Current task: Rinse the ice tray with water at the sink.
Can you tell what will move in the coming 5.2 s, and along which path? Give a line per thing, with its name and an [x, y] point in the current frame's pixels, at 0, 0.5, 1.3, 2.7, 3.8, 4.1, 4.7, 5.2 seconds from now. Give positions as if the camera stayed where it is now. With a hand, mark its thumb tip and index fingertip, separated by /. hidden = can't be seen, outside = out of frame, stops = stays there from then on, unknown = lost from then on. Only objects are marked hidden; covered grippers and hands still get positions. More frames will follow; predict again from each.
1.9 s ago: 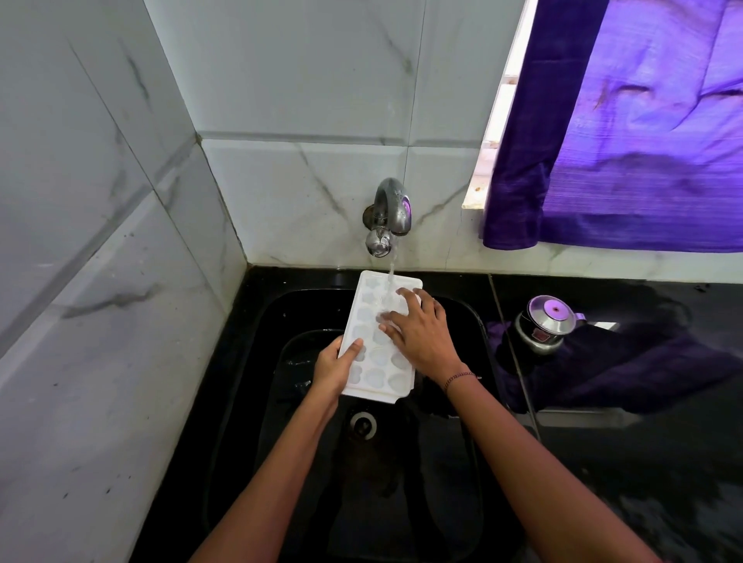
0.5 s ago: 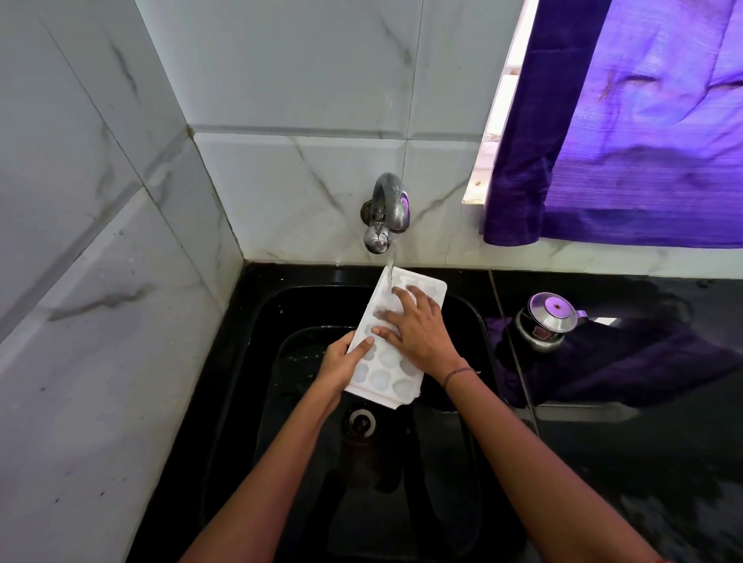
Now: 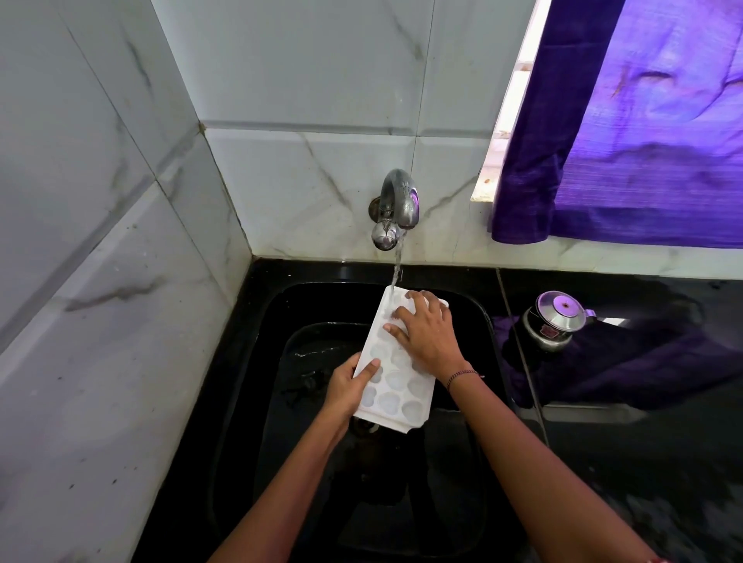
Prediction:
white ice tray: [401, 359] [398, 367] [380, 349] [369, 336] [367, 361] [370, 364] [377, 361] [386, 349]
left hand: [378, 360]/[381, 357] [377, 369]/[380, 365] [361, 354]/[362, 350] [346, 344]/[339, 327] [347, 365]/[343, 354] [346, 367]/[345, 358] [350, 367]/[349, 358] [361, 350]/[360, 342]
right hand: [388, 324]/[396, 315] [385, 329]/[390, 316] [382, 322]/[387, 310] [350, 380]/[355, 335] [392, 320]/[398, 306] [391, 319]/[397, 308] [396, 311]/[404, 295] [391, 299]/[399, 292]

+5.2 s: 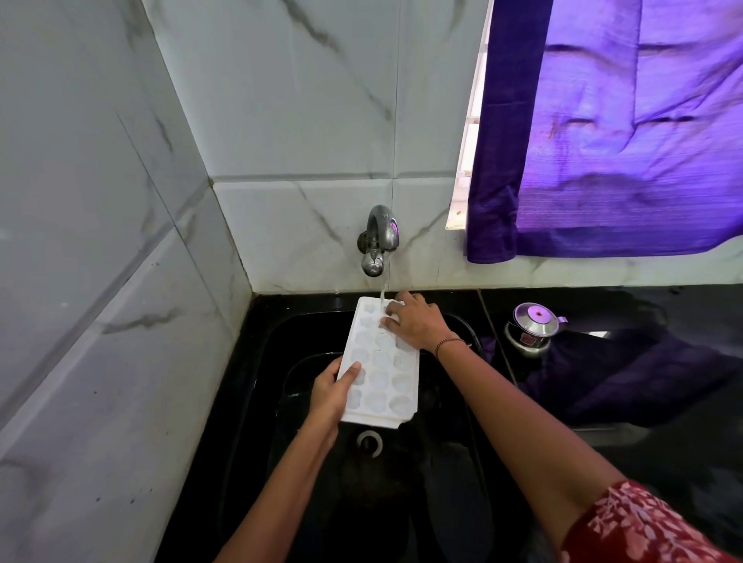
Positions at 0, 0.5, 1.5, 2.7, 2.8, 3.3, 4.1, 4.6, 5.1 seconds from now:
white ice tray: [381, 361] [381, 367] [415, 362] [396, 354] [390, 356] [385, 357] [380, 356] [382, 356] [381, 342]
left hand: [358, 363]/[357, 357] [359, 371]/[358, 363] [390, 362]/[390, 358] [362, 352]/[374, 353] [356, 355]/[368, 355] [352, 356]/[362, 358] [350, 337]/[370, 351] [384, 300]/[395, 309] [335, 346]/[328, 340]
right hand: [382, 317]/[389, 312] [383, 320]/[388, 314] [389, 303]/[395, 296] [369, 318]/[376, 288] [367, 332]/[367, 300] [382, 327]/[391, 298] [378, 367]/[370, 342] [391, 336]/[391, 329] [406, 312]/[412, 308]

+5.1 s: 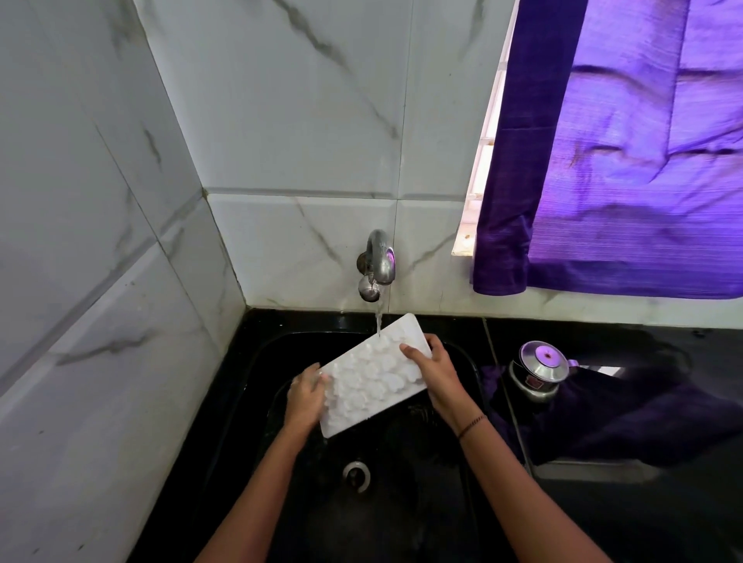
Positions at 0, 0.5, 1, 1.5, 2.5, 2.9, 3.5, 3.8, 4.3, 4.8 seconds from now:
white ice tray: [373, 375] [362, 379] [365, 372] [373, 367] [358, 367] [356, 363] [366, 369] [358, 371] [352, 379] [341, 378]
left hand: [324, 375]/[317, 366] [311, 418]/[317, 407] [327, 414]/[329, 401] [334, 405]/[336, 392] [330, 408]/[329, 398] [328, 407]/[328, 398] [337, 413]/[334, 402] [329, 416]/[327, 406] [323, 427]/[321, 417] [313, 431]/[312, 420]
right hand: [400, 347]/[408, 341] [396, 331]/[398, 330] [353, 359]/[381, 327] [352, 402]/[347, 386] [365, 405]/[361, 389] [361, 411]/[355, 393] [378, 383]/[374, 374] [380, 376]/[379, 364] [375, 368]/[381, 358] [370, 358]/[374, 339]

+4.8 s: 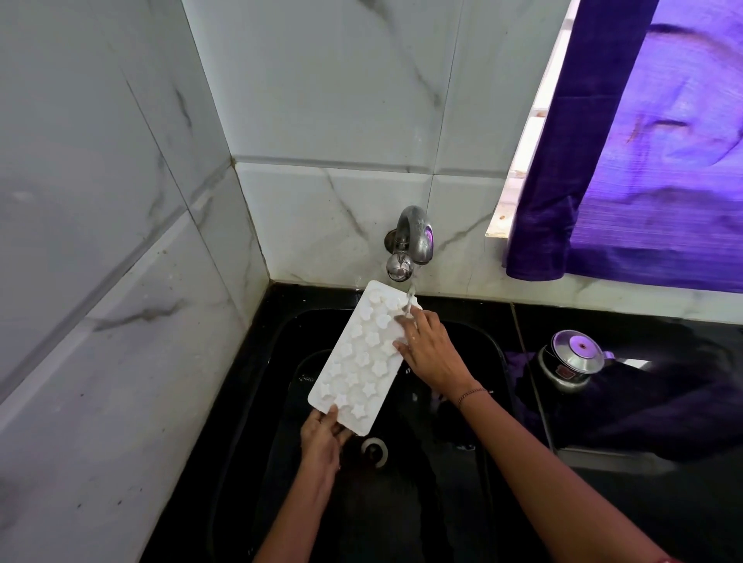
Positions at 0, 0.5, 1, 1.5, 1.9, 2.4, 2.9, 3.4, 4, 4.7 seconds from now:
white ice tray: [366, 356] [370, 372] [370, 364] [388, 354] [382, 366] [374, 369] [386, 362] [413, 349] [430, 347] [378, 358]
left hand: [336, 407]/[335, 397] [339, 420]/[342, 411] [349, 416]/[351, 407] [358, 403]/[359, 392] [348, 405]/[348, 393] [328, 412]/[327, 399] [313, 380]/[308, 366] [358, 369]/[367, 357] [360, 363]/[375, 352] [322, 378]/[329, 368]
right hand: [397, 339]/[401, 319] [417, 344]/[405, 331] [406, 341]/[416, 309] [362, 406]/[359, 369] [399, 326]/[413, 293] [430, 296]/[432, 331] [443, 342]/[445, 338] [469, 327]/[476, 303] [368, 371]/[374, 336] [431, 360]/[444, 331]

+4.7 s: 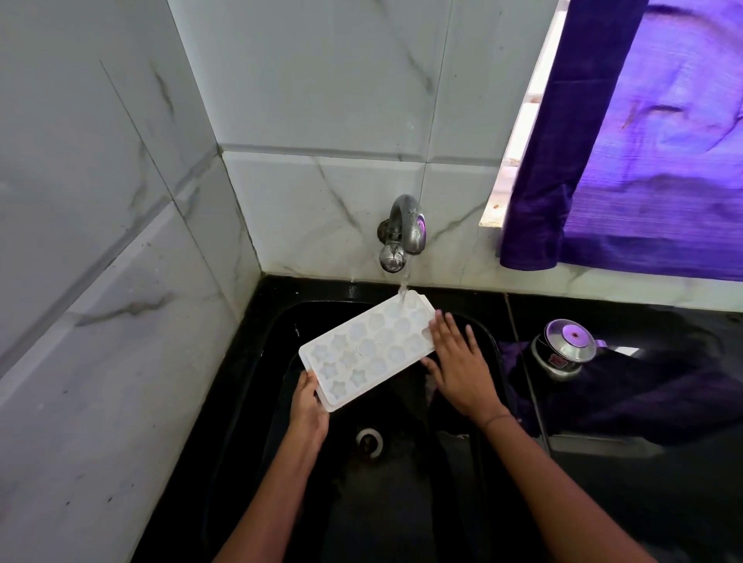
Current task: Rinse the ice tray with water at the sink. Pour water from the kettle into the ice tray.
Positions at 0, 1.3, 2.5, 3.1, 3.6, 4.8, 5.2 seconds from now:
white ice tray: [371, 349] [389, 349] [375, 356] [390, 358] [383, 353] [386, 396] [416, 430]
left hand: [316, 370]/[323, 360] [326, 370]/[336, 359] [310, 373]/[321, 367] [323, 366]/[324, 363] [319, 364]/[310, 355] [308, 389]/[302, 379] [329, 395]/[344, 414]
right hand: [424, 351]/[438, 322] [346, 376]/[334, 345] [421, 281]/[424, 286] [459, 348]/[455, 345] [460, 356]/[456, 348] [470, 404]/[465, 386] [507, 417]/[494, 441]

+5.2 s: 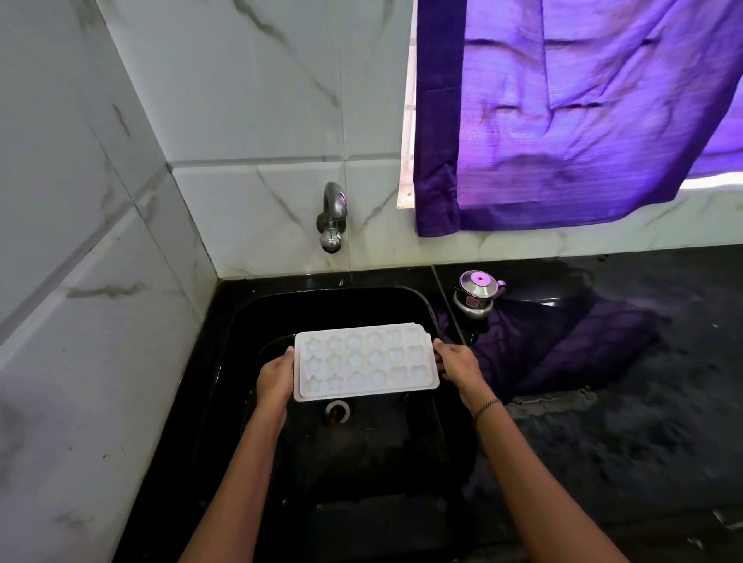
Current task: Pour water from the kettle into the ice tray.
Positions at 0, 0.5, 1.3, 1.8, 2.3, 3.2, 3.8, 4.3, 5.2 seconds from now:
white ice tray: [366, 362] [465, 365] [524, 359] stops
small steel kettle: [476, 294] [476, 294] [476, 294] [476, 294] [476, 292] [498, 291] [513, 320] [513, 324] [518, 320]
left hand: [291, 350]/[306, 362] [393, 349]/[402, 359] [465, 346]/[467, 356] [441, 333]/[439, 335] [468, 287]/[460, 291] [488, 285]/[483, 281] [489, 369]/[459, 336] [493, 386]/[459, 341] [489, 386]/[456, 344]
right hand: [435, 341]/[428, 361] [530, 347]/[520, 362] [576, 339]/[571, 353] [574, 318]/[566, 327] [495, 276]/[500, 284] [511, 272]/[526, 281] [519, 298]/[541, 307] [512, 302]/[535, 314] [526, 298]/[547, 309]

